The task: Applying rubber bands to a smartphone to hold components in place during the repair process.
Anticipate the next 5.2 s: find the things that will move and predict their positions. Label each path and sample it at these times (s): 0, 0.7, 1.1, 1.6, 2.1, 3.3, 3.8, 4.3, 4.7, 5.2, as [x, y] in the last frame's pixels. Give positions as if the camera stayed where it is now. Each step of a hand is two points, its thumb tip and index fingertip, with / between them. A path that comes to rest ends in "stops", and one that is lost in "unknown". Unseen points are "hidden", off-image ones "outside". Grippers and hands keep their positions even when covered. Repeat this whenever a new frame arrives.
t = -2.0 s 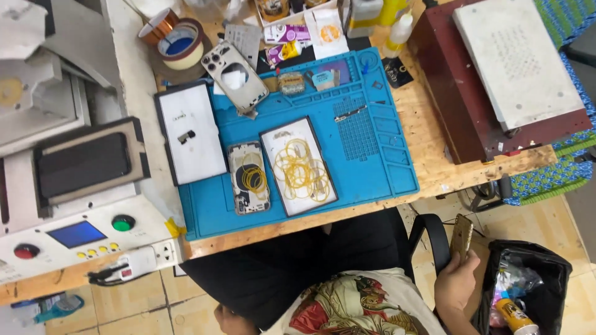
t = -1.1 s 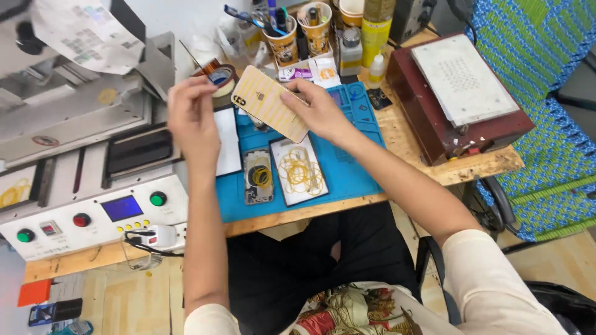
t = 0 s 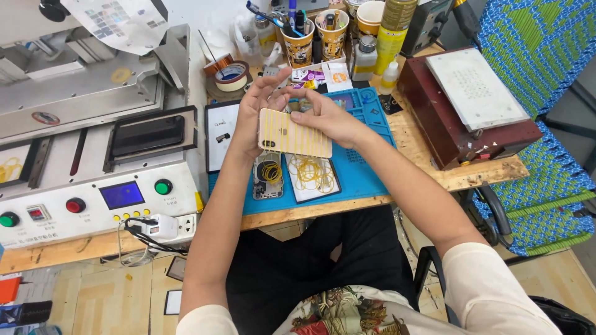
gold smartphone wrapped in rubber bands: [294, 134] [307, 128] [316, 128] [312, 94] [313, 88] [336, 67] [316, 126] [305, 131] [309, 130] [320, 137]
yellow rubber band: hidden hidden [293, 103] [299, 85] [299, 101] [298, 101] [293, 102] [288, 103] [293, 107] [293, 117]
left hand: [286, 98]/[278, 81] [254, 107]/[249, 75] [288, 101]/[290, 102] [300, 102]/[297, 105] [299, 103]/[299, 108] [282, 100]/[288, 126] [286, 101]/[302, 125] [278, 93]/[304, 105] [274, 90]/[305, 105] [276, 90]/[309, 115]
right hand: [289, 114]/[283, 97] [301, 106]/[304, 107] [306, 108]/[309, 110] [319, 74]/[327, 82] [323, 71]/[322, 73] [348, 57]/[343, 56] [312, 113]/[313, 113] [301, 116]/[302, 118] [305, 116]/[305, 118] [312, 124]/[309, 123]

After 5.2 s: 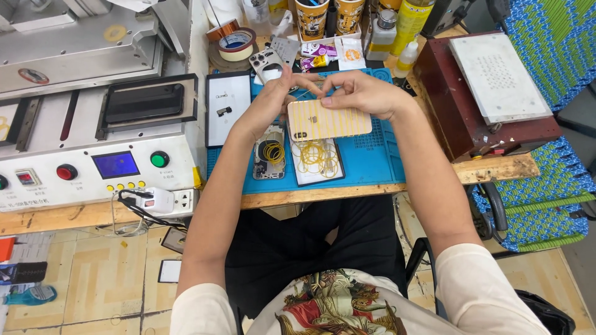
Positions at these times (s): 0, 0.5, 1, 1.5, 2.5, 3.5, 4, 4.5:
gold smartphone wrapped in rubber bands: [329, 118] [325, 71] [326, 60] [324, 61] [321, 64] stops
yellow rubber band: [303, 94] [321, 67] [314, 59] [310, 61] [311, 49] stops
left hand: [287, 62]/[320, 93] [314, 80]/[315, 87] [310, 84]/[314, 80] [305, 78]/[307, 77] [301, 78]/[302, 63] stops
right hand: [322, 104]/[319, 102] [333, 52]/[332, 55] [340, 45]/[339, 46] [339, 46]/[338, 46] [336, 51]/[339, 53] stops

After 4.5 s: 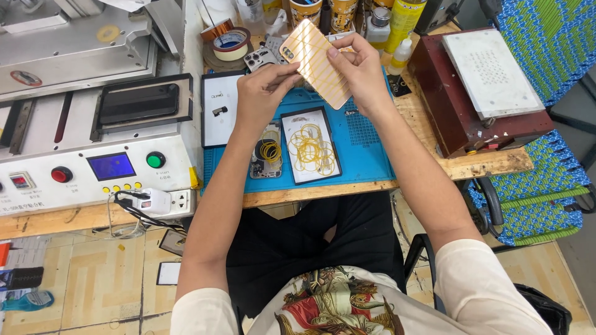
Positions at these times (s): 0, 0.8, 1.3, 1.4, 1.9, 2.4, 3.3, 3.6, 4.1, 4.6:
gold smartphone wrapped in rubber bands: [318, 63] [297, 39] [308, 56] [312, 59] [329, 60] [319, 69] [326, 65] [327, 80] [321, 85] [323, 111]
left hand: [298, 79]/[299, 64] [272, 59]/[262, 55] [315, 104]/[311, 73] [317, 120]/[315, 85] [307, 135]/[301, 131] [310, 126]/[306, 122] [314, 131]/[304, 124] [313, 136]/[313, 132] [316, 126]/[315, 124] [298, 83]/[299, 73]
right hand: [329, 52]/[332, 53] [324, 58]/[318, 47] [327, 54]/[324, 54] [331, 50]/[325, 49] [337, 48]/[338, 44] [325, 57]/[326, 51] [334, 49]/[332, 49] [328, 54]/[326, 58] [322, 59]/[320, 62] [308, 84]/[307, 89]

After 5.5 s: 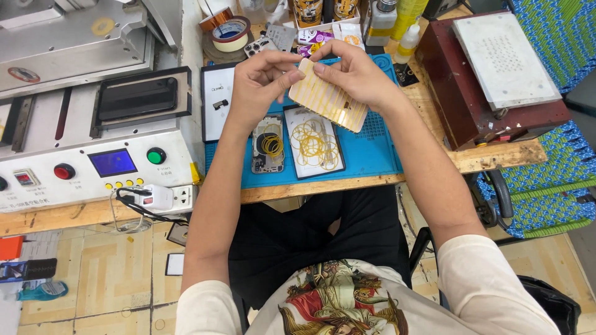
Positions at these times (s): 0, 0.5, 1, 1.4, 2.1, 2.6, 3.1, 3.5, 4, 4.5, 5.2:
gold smartphone wrapped in rubber bands: [328, 96] [331, 82] [323, 95] [318, 99] [334, 78] [339, 91] [328, 128] [320, 89] [316, 92] [309, 88] [311, 86]
yellow rubber band: [303, 65] [296, 87] [307, 81] [302, 81] [297, 84] [298, 92] [290, 105] [294, 76] [292, 73] [284, 66] [287, 64]
left hand: [301, 74]/[300, 58] [289, 94]/[288, 85] [298, 98]/[299, 93] [293, 98]/[299, 93] [286, 93]/[281, 77] [288, 99]/[280, 120] [281, 83]/[304, 98] [286, 93]/[294, 103] [283, 94]/[283, 84] [272, 86]/[269, 70] [272, 86]/[270, 66]
right hand: [314, 67]/[312, 64] [324, 51]/[318, 43] [311, 67]/[313, 66] [305, 72]/[302, 65] [330, 46]/[327, 43] [325, 61]/[324, 69] [306, 109]/[303, 112] [313, 60]/[319, 63] [311, 62]/[316, 64] [310, 61]/[314, 49] [312, 61]/[318, 50]

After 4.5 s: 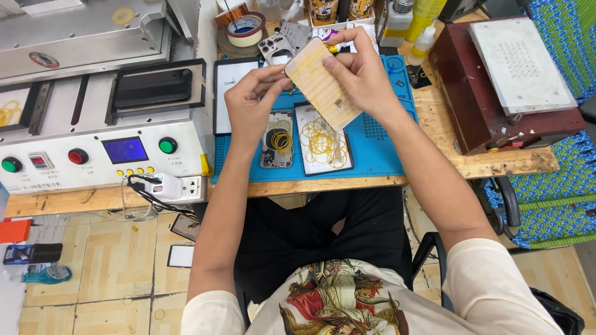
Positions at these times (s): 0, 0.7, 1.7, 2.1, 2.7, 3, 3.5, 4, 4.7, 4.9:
gold smartphone wrapped in rubber bands: [323, 85] [325, 83] [326, 85] [328, 85] [326, 84] [327, 85] [337, 73] [352, 47] [347, 48] [354, 40]
left hand: [287, 82]/[284, 65] [286, 81]/[286, 61] [288, 84]/[286, 63] [288, 79]/[290, 63] [287, 80]/[289, 63] [288, 81]/[288, 64] [275, 126]/[264, 93] [205, 257]/[213, 262] [221, 241]/[220, 244] [217, 245]/[213, 247]
right hand: [325, 58]/[330, 47] [327, 59]/[334, 48] [328, 60]/[337, 48] [328, 58]/[333, 46] [329, 59]/[333, 50] [329, 60]/[331, 51] [342, 42]/[345, 36] [358, 31]/[363, 12] [352, 32]/[354, 21] [359, 27]/[360, 22]

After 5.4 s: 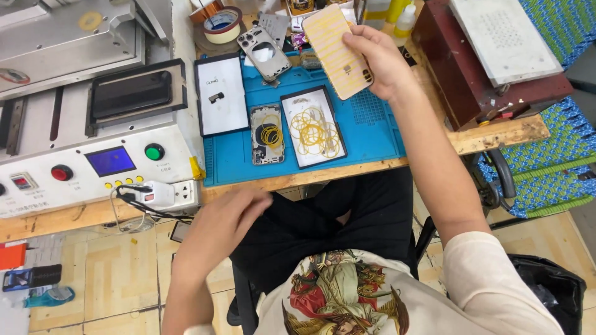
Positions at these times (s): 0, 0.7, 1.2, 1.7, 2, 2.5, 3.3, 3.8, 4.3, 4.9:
gold smartphone wrapped in rubber bands: [338, 51] [331, 61] [326, 73] [320, 100] [324, 105] [326, 107] [343, 68] [343, 67] [334, 77] [335, 73]
yellow rubber band: hidden hidden hidden [302, 63] [304, 65] [308, 65] [311, 71] stops
left hand: [267, 208]/[265, 203] [319, 116]/[319, 114] [310, 94]/[304, 88] [290, 61]/[291, 58] [294, 65]/[296, 61] [295, 64]/[297, 62] [307, 77]/[298, 91] [305, 78]/[296, 96] [311, 82]/[307, 90] [308, 84]/[306, 80]
right hand: [343, 37]/[341, 34] [339, 42]/[336, 40] [328, 52]/[324, 50] [315, 85]/[312, 80] [316, 91]/[312, 72] [317, 92]/[310, 82] [345, 43]/[349, 42] [345, 42]/[348, 39] [333, 54]/[330, 48] [337, 49]/[338, 43]

